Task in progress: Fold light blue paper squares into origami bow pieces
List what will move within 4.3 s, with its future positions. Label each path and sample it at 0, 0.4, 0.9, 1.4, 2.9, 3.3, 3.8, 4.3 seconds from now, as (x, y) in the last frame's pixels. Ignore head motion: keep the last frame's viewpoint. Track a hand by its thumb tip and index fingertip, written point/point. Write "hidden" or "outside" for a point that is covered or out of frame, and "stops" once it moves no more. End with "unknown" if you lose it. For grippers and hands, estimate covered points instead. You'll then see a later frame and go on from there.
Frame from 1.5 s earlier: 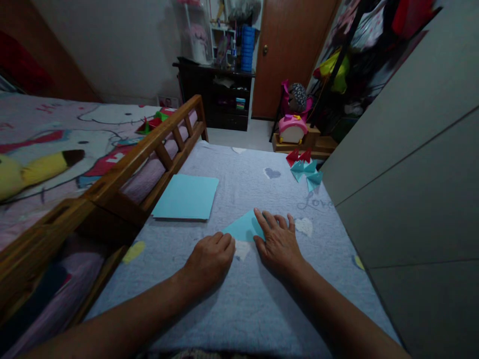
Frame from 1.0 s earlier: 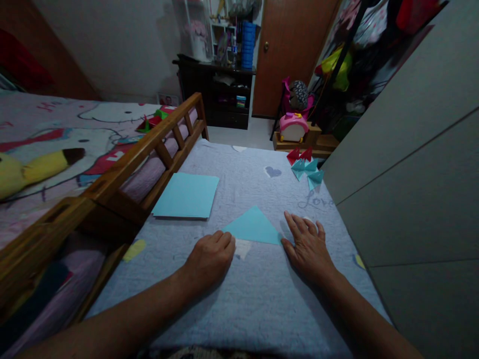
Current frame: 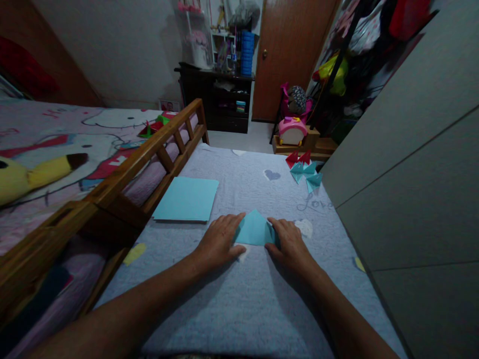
left hand: (241, 245)/(247, 216) (238, 238)/(244, 212) (239, 239)/(242, 241) (234, 239)/(243, 236) (236, 243)/(242, 244) (237, 234)/(242, 216) (237, 230)/(242, 213) (249, 243)/(256, 235)
right hand: (270, 242)/(267, 220) (276, 235)/(273, 234) (274, 235)/(265, 235) (279, 235)/(269, 239) (278, 247)/(264, 240) (277, 237)/(273, 242) (275, 228)/(279, 215) (275, 228)/(280, 212)

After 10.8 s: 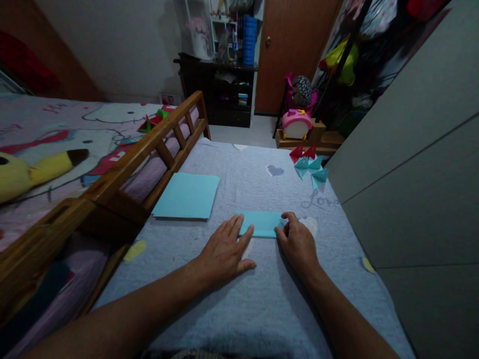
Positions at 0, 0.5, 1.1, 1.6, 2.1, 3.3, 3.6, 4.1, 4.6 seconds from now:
left hand: (253, 264)/(253, 229) (254, 270)/(260, 234) (250, 273)/(255, 235) (238, 272)/(238, 235) (232, 269)/(232, 237) (253, 267)/(251, 238) (243, 264)/(240, 239) (246, 247)/(250, 222) (250, 238)/(259, 209)
right hand: (280, 227)/(281, 218) (276, 227)/(271, 230) (264, 231)/(272, 230) (257, 233)/(271, 229) (276, 232)/(278, 213) (264, 232)/(272, 205) (281, 231)/(289, 205) (286, 228)/(282, 214) (282, 232)/(280, 232)

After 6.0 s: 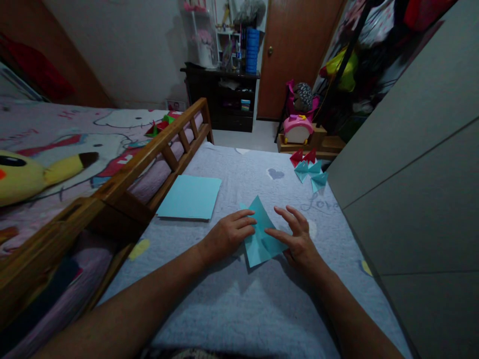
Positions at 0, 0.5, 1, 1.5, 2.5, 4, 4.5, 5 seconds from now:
light blue folded paper sheet: (260, 234) (260, 233) (259, 225) stops
left hand: (248, 232)/(254, 236) (242, 236)/(250, 237) (244, 234)/(247, 235) (243, 226)/(241, 204) (260, 251)/(266, 235) (255, 255)/(256, 225) stops
right hand: (281, 239)/(265, 233) (287, 247)/(272, 242) (280, 239)/(272, 238) (280, 226)/(288, 213) (279, 229)/(273, 229) (276, 231)/(273, 226) stops

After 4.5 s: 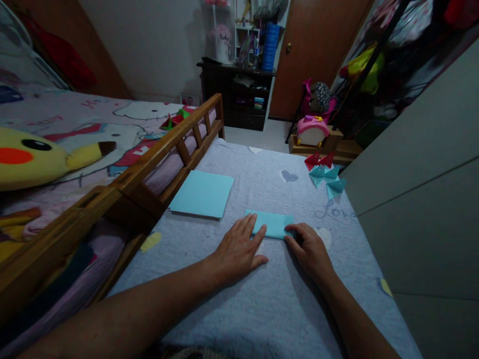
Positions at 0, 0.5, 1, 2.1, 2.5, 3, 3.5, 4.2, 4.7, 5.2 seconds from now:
left hand: (265, 260)/(265, 228) (266, 260)/(266, 229) (266, 260)/(266, 229) (265, 259)/(269, 229) (264, 258)/(269, 231) (263, 257)/(269, 231) (263, 256)/(269, 231) (264, 268)/(269, 232) (262, 269)/(268, 233) (251, 266)/(249, 234)
right hand: (288, 236)/(285, 231) (288, 236)/(285, 231) (288, 236)/(285, 231) (289, 236)/(286, 228) (289, 235)/(286, 229) (288, 239)/(282, 231) (288, 237)/(283, 229) (286, 238)/(281, 236) (274, 230)/(282, 229) (261, 231)/(280, 225)

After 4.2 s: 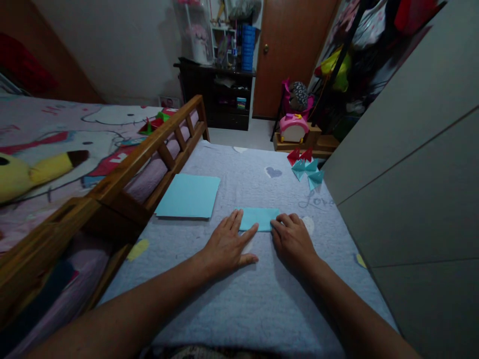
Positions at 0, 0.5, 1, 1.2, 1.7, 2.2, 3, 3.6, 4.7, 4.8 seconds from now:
left hand: (255, 260)/(257, 226) (253, 261)/(257, 227) (243, 260)/(238, 231) (238, 258)/(234, 233) (234, 258)/(233, 235) (233, 256)/(234, 234) (240, 254)/(235, 243) (234, 243)/(231, 240) (246, 230)/(247, 192) (247, 227)/(239, 186)
right hand: (273, 229)/(269, 229) (262, 223)/(269, 222) (249, 226)/(268, 218) (251, 227)/(268, 220) (278, 227)/(279, 205) (287, 229)/(292, 205) (263, 255)/(261, 231) (290, 246)/(286, 235) (282, 215)/(277, 216) (286, 212)/(282, 213)

